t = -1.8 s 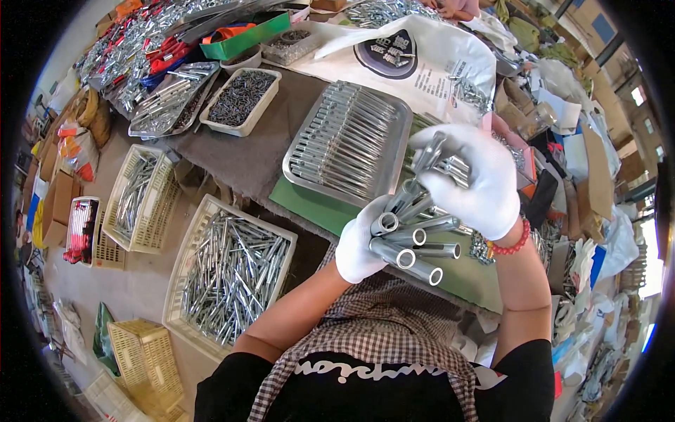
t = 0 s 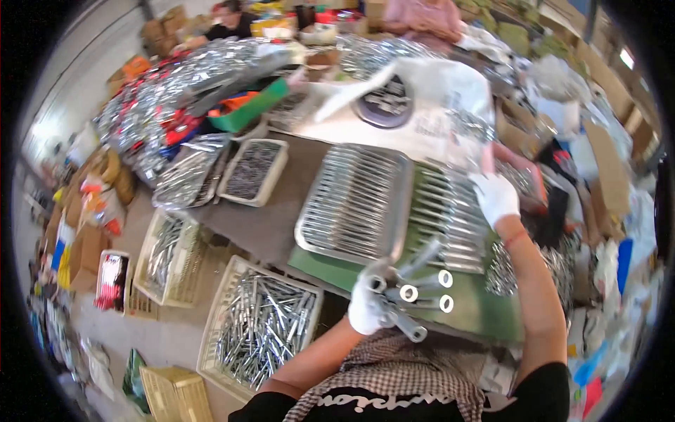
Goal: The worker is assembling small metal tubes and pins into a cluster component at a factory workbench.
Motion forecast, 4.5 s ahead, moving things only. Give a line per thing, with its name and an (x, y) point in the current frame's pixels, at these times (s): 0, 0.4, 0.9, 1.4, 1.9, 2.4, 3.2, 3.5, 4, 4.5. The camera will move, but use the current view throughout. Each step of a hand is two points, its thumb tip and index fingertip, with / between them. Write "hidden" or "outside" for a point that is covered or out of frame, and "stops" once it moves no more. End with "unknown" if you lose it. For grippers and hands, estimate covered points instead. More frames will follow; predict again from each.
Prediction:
bundle of hollow metal tubes: (409, 292) (393, 283) (441, 282) (451, 271) (373, 267) (372, 271) (395, 279) (399, 281) (402, 289) (402, 286)
metal pin with thick head: hidden hidden hidden hidden hidden (353, 151) (396, 227) (396, 227) (397, 239) hidden
left hand: (388, 285)/(386, 263) (395, 271)/(393, 257) (433, 288)/(424, 265) (442, 285)/(432, 253) (384, 273)/(376, 261) (341, 272)/(369, 260) (374, 277)/(378, 255) (390, 286)/(375, 258) stops
right hand: (478, 189)/(474, 180) (429, 316)/(434, 204) (415, 302)/(481, 232) (451, 268)/(465, 235) (359, 167)/(360, 161) (353, 163)/(354, 147) (395, 242)/(384, 214) (397, 241)/(386, 215) (397, 249)/(385, 227) (363, 161)/(361, 154)

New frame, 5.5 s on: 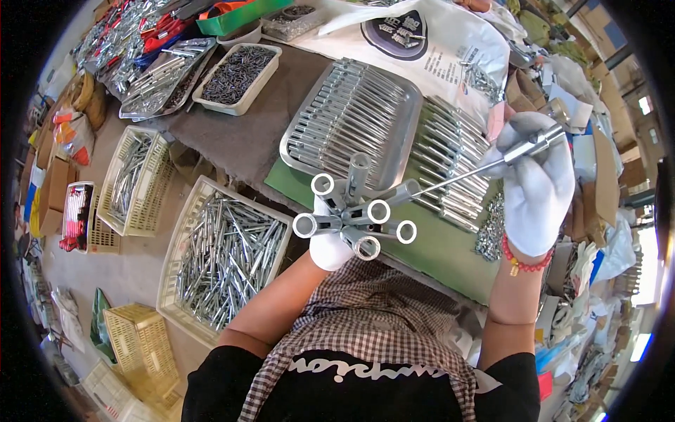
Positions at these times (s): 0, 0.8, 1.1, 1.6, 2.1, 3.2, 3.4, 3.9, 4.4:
bundle of hollow metal tubes: (351, 214) (345, 211) (348, 211) (362, 216) (373, 217) (381, 215) (387, 221) (380, 222) (379, 193)
metal pin with thick head: (506, 158) (431, 175) hidden hidden hidden hidden hidden hidden hidden
metal pin with thick head: hidden hidden hidden hidden (350, 66) (376, 165) (389, 183) hidden hidden
metal pin with thick head: hidden hidden hidden hidden hidden hidden hidden (351, 69) (393, 55)
left hand: (351, 202)/(353, 197) (344, 204)/(350, 193) (352, 204)/(346, 189) (332, 199)/(350, 201) (369, 224)/(353, 198) (389, 216)/(370, 184) (385, 220)/(368, 186) (379, 233)/(363, 195) (386, 214)/(365, 177)
right hand: (520, 154)/(516, 109) (426, 191)/(422, 161) (442, 184)/(422, 135) (403, 76)/(394, 75) (354, 75)/(359, 65) (386, 181)/(371, 156) (387, 179)/(367, 154) (359, 72)/(363, 66) (403, 44)/(389, 24)

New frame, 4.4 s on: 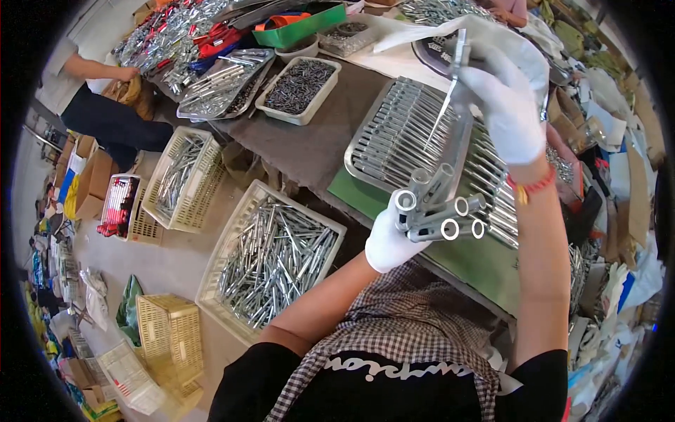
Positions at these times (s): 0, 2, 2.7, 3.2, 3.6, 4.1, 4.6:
bundle of hollow metal tubes: (433, 209) (450, 224) (434, 208) (421, 203) (424, 206) (392, 249) (357, 242)
metal pin with thick head: hidden hidden (507, 111) (475, 173) (463, 200) hidden hidden
left hand: (439, 229)/(422, 193) (446, 242)/(431, 204) (436, 236)/(418, 196) (430, 228)/(417, 195) (433, 229)/(418, 195) (400, 264)/(391, 239) (374, 262)/(364, 242)
right hand: (461, 73)/(447, 52) (434, 89)/(433, 77) (529, 95)/(528, 38) (468, 197)/(470, 140) (478, 209)/(461, 167) (436, 181)/(427, 173) (383, 176)/(390, 164)

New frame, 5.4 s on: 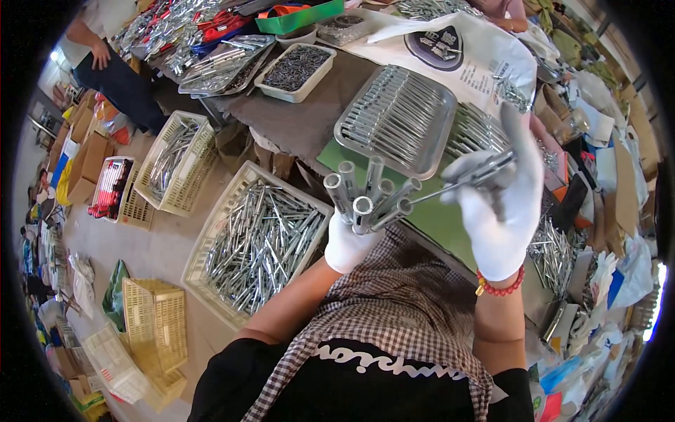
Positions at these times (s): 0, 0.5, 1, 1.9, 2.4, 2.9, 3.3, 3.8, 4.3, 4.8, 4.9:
bundle of hollow metal tubes: (366, 198) (370, 198) (353, 199) (358, 201) (390, 206) (410, 208) (478, 213) (523, 252) (515, 258) (521, 144) (514, 141)
metal pin with thick head: (472, 176) (429, 193) (383, 194) hidden hidden hidden hidden hidden hidden hidden hidden
metal pin with thick head: hidden hidden hidden (391, 123) (448, 185) (432, 217) hidden hidden hidden hidden hidden
left hand: (380, 224)/(373, 198) (391, 219)/(381, 196) (371, 218)/(367, 201) (370, 224)/(350, 192) (389, 226)/(371, 198) (411, 230)/(393, 198) (466, 239)/(456, 205) (501, 267)/(521, 232) (509, 279)/(522, 252) (508, 146)/(520, 131) (502, 143)/(514, 128)
right hand: (467, 190)/(503, 108) (430, 207)/(430, 158) (397, 202)/(378, 170) (391, 129)/(397, 119) (431, 201)/(440, 148) (431, 235)/(426, 184) (485, 267)/(542, 193) (509, 250)/(550, 226) (501, 260)/(554, 223) (545, 156)/(529, 146) (539, 151)/(520, 143)

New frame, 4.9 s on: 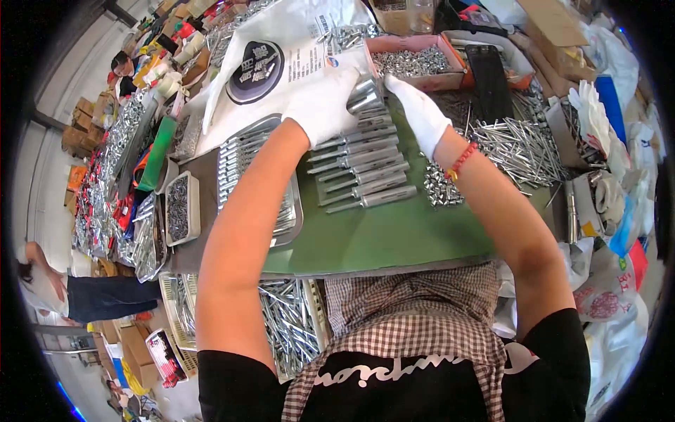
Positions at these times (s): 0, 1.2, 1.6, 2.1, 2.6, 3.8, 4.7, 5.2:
second bundle of metal tubes: hidden hidden hidden hidden hidden hidden (487, 291) (407, 257)
left hand: (352, 112)/(352, 84) (392, 246)/(408, 212) (393, 229)/(404, 200) (394, 230)/(401, 201) (393, 230)/(400, 201) (416, 229)/(433, 214) (484, 301)/(486, 290) (409, 268)/(409, 250)
right hand: (393, 78)/(376, 85) (386, 127)/(381, 112) (360, 124)/(356, 95) (373, 107)/(365, 82) (361, 122)/(359, 93) (480, 382)/(484, 378) (551, 344)/(559, 342) (526, 341)/(538, 332)

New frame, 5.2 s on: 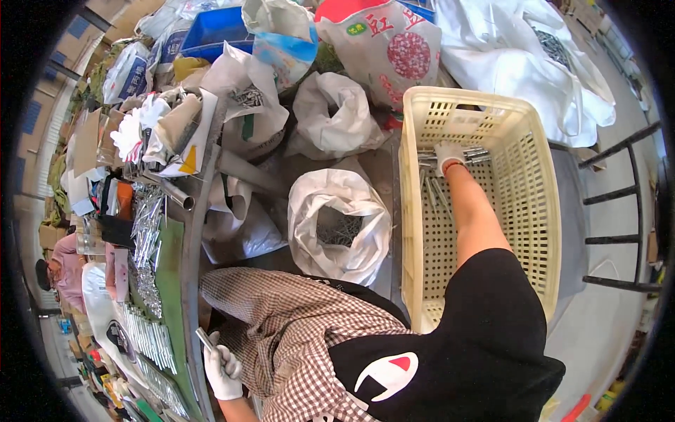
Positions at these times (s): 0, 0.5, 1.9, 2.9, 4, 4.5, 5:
second bundle of metal tubes: (209, 343) (214, 330) (255, 312) (249, 316) (236, 320) (218, 320) (152, 331)
few loose metal tubes: (476, 156) (476, 156) hidden (480, 164) (485, 136) hidden hidden
left hand: (211, 349)/(213, 334) (216, 335)/(220, 320) (232, 288)/(256, 275) (229, 310)/(234, 291) (216, 314)/(219, 299) (210, 317)/(207, 297) (160, 324)/(141, 320)
right hand: (442, 171)/(439, 150) (442, 217)/(449, 212) (253, 302)/(233, 298) (482, 141)/(487, 141) (470, 135)/(464, 132) (226, 321)/(203, 302) (174, 342)/(127, 312)

